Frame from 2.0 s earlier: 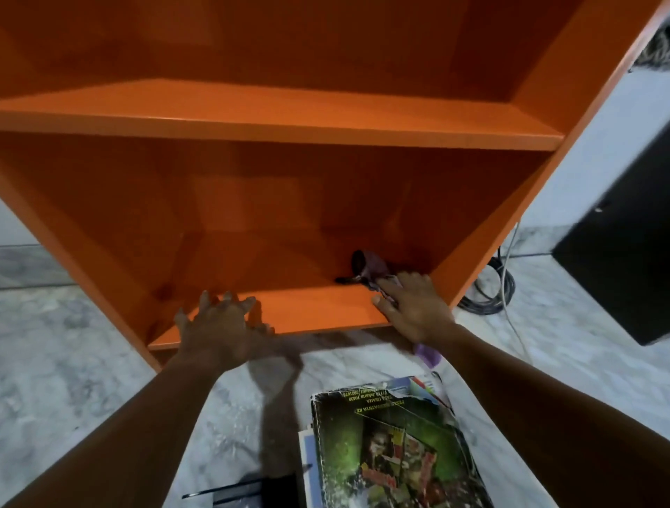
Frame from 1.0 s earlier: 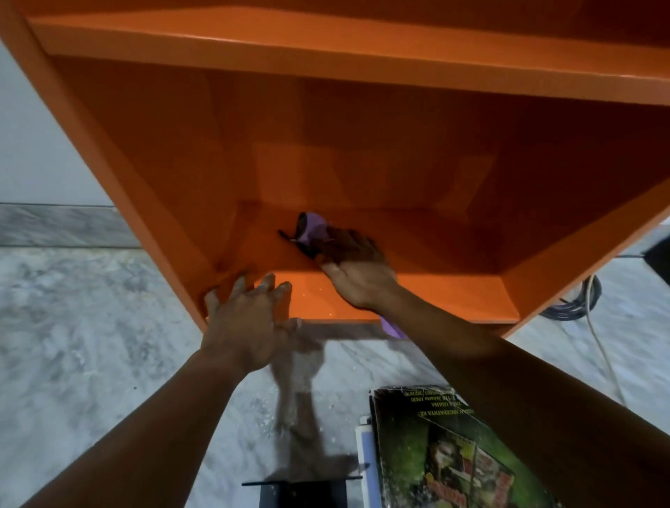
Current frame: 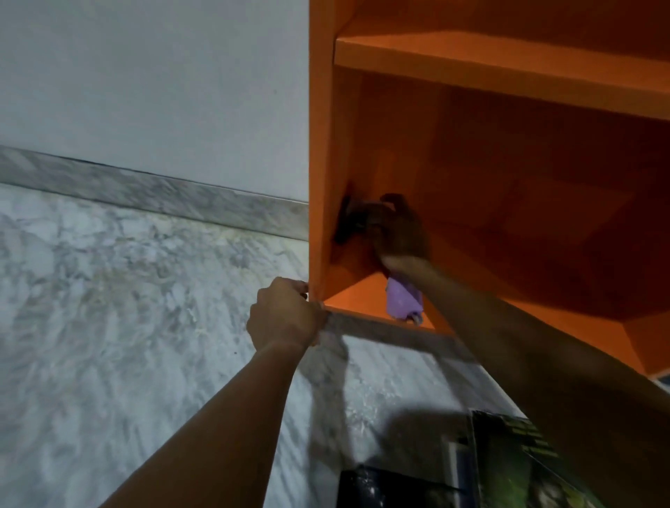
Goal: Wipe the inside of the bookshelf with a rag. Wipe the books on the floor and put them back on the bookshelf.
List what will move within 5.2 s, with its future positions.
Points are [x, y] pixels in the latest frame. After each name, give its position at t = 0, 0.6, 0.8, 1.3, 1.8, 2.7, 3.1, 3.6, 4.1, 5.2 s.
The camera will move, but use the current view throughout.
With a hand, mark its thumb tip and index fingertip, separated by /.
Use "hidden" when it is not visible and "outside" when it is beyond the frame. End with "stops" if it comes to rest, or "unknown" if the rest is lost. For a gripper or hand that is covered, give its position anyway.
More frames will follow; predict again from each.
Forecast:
purple and grey rag: [396, 283] [332, 284] [356, 305] outside outside outside outside outside outside hidden
worn green-black Misteri magazine: [523, 471] [523, 471] [523, 471] [523, 471] [503, 491] outside outside [523, 469] [587, 486] [514, 487]
left hand: [322, 289]/[316, 291] [322, 298]/[320, 294] [364, 314]/[337, 319] [548, 449]/[534, 463] outside outside outside outside unknown
right hand: [374, 225]/[364, 216] [341, 315]/[341, 298] [387, 347]/[366, 327] outside/[633, 401] outside outside outside outside outside unknown

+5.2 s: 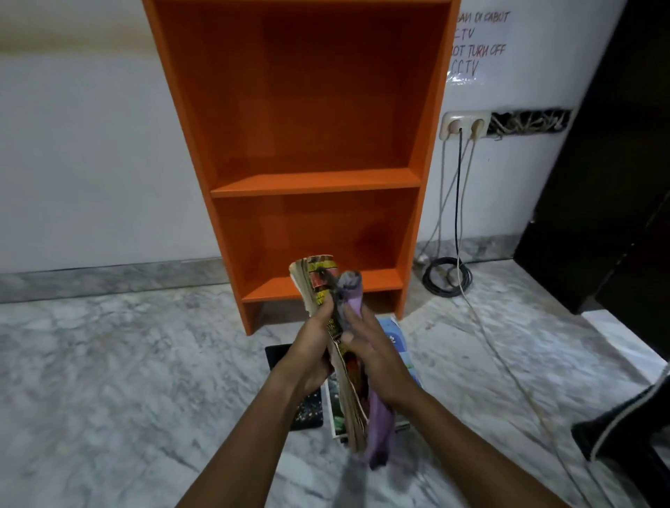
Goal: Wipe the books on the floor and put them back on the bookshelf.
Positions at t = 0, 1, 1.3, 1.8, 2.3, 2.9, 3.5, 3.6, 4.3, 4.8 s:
purple and grey rag: [375, 403] [384, 371] [339, 413] [400, 324] [388, 203] [286, 210] [267, 207] [267, 206] [357, 333] [398, 374]
worn green-black Misteri magazine: [333, 335] [307, 294] [297, 274] [320, 245] [321, 138] [264, 98] [225, 114] [223, 112] [222, 119] [222, 119]
blue Chinese math textbook: [393, 346] [393, 346] [393, 346] [393, 346] [393, 346] [393, 346] [393, 346] [393, 346] [393, 346] [368, 357]
left hand: [331, 293]/[359, 299] [309, 275]/[300, 273] [286, 275]/[316, 277] [299, 193]/[315, 218] [273, 168]/[280, 143] [238, 140]/[237, 124] [218, 143]/[216, 139] [219, 145]/[216, 141] [312, 270]/[307, 257] [369, 396]/[356, 398]
right hand: [338, 333]/[344, 298] [330, 309]/[338, 308] [303, 324]/[296, 294] [369, 239]/[357, 238] [376, 117]/[379, 111] [257, 142]/[262, 119] [227, 149]/[245, 168] [227, 150]/[245, 168] [354, 266]/[362, 282] [385, 411]/[397, 387]

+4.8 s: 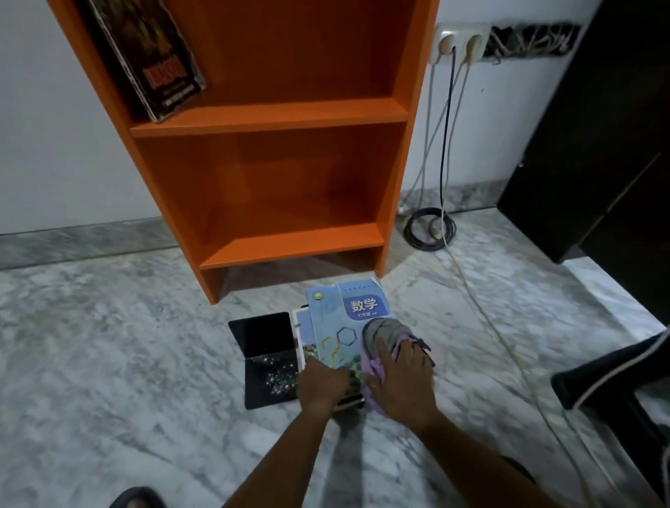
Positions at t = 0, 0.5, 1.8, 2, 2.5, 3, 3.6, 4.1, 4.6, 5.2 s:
purple and grey rag: [381, 341] [365, 322] [338, 279] [310, 278] [368, 324] [387, 321] [332, 324] [372, 331] [384, 261] [283, 158]
blue Chinese math textbook: [348, 330] [366, 317] hidden [183, 194] [326, 304] [236, 206] [242, 248] [299, 284] [289, 189] outside
left hand: [349, 370]/[336, 371] [347, 352]/[350, 315] [310, 213]/[281, 220] [262, 225]/[289, 234] [295, 230]/[332, 232] [224, 212]/[197, 212] [272, 239]/[284, 226] [268, 233]/[287, 220] [273, 266]/[274, 249] [168, 43]/[146, 32]
right hand: [367, 382]/[380, 354] [356, 343]/[353, 318] [325, 280]/[331, 292] [288, 313]/[286, 276] [357, 211]/[343, 208] [353, 229]/[360, 250] [316, 255]/[302, 233] [354, 238]/[343, 240] [373, 169]/[373, 156] [261, 51]/[280, 28]

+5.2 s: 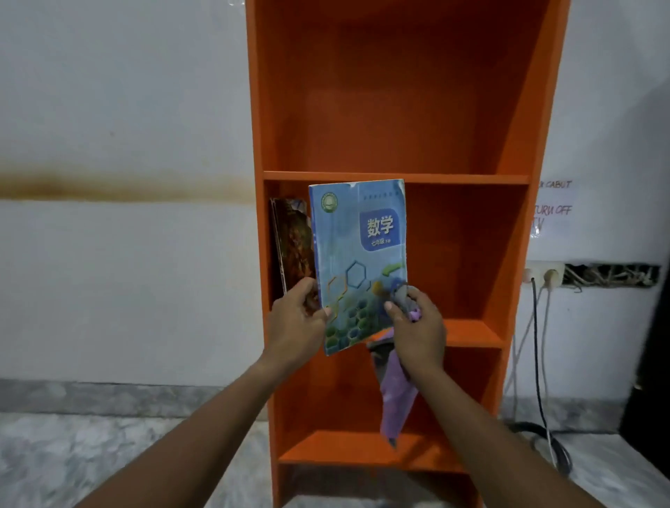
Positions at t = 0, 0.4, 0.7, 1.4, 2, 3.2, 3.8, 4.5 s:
purple and grey rag: [396, 382] [331, 336] [332, 351] [323, 343] outside outside outside outside
blue Chinese math textbook: [359, 264] [328, 243] [308, 253] [302, 257] [289, 248] stops
left hand: [335, 305]/[327, 303] [299, 297]/[300, 287] [295, 294]/[293, 286] [293, 296]/[282, 298] [396, 482]/[398, 488] outside outside outside
right hand: [388, 303]/[402, 287] [316, 282]/[320, 276] [309, 297]/[311, 303] [309, 287]/[315, 297] [422, 472]/[430, 491] outside outside outside

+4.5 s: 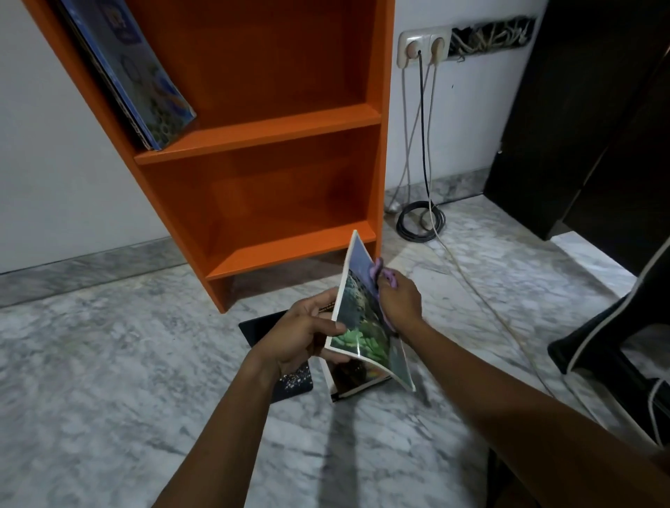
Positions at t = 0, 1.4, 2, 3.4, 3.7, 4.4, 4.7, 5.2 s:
purple and grey rag: [384, 278] [357, 249] [354, 259] [263, 119] [203, 135] [201, 126] [252, 163] [367, 322]
white-edged kolam book with garden photo: [364, 314] [320, 287] [306, 264] [154, 30] [122, 40] [129, 60] [142, 79] [142, 79]
black Cyber Law book: [354, 377] [354, 377] [354, 377] [354, 377] [354, 377] [354, 377] [354, 377] [343, 332]
left hand: [343, 333]/[358, 293] [287, 250]/[318, 243] [298, 240]/[300, 252] [163, 77]/[155, 78] [133, 93]/[126, 89] [145, 112]/[118, 106] [210, 160]/[191, 146] [348, 353]/[333, 363]
right hand: [381, 269]/[373, 279] [351, 243]/[351, 274] [337, 263]/[351, 275] [237, 88]/[254, 103] [162, 97]/[180, 106] [178, 93]/[194, 105] [240, 123]/[250, 136] [359, 328]/[372, 311]

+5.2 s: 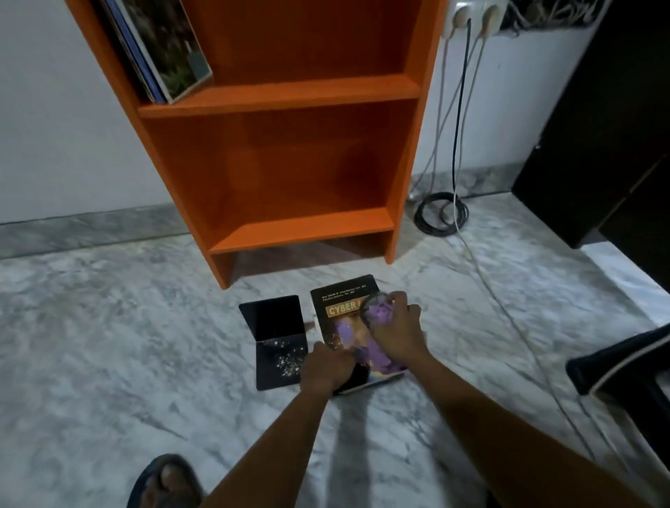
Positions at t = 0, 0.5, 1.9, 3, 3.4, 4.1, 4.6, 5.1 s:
purple and grey rag: [378, 319] [365, 356] [377, 299] [322, 256] [371, 163] [386, 312] [337, 241] [372, 167]
black Cyber Law book: [356, 333] [366, 322] [361, 246] [252, 152] [383, 298] [296, 207] [231, 141] hidden
left hand: [355, 351]/[337, 359] [353, 356]/[356, 332] [328, 297]/[329, 250] [293, 187]/[337, 216] [333, 216]/[370, 221] [270, 181]/[305, 191] [288, 199]/[311, 206] [263, 98]/[272, 109]
right hand: [368, 325]/[384, 307] [366, 361]/[360, 347] [348, 311]/[338, 291] [306, 278]/[305, 215] [351, 178]/[351, 139] [358, 252]/[350, 247] [305, 258]/[302, 226] [345, 92]/[340, 100]

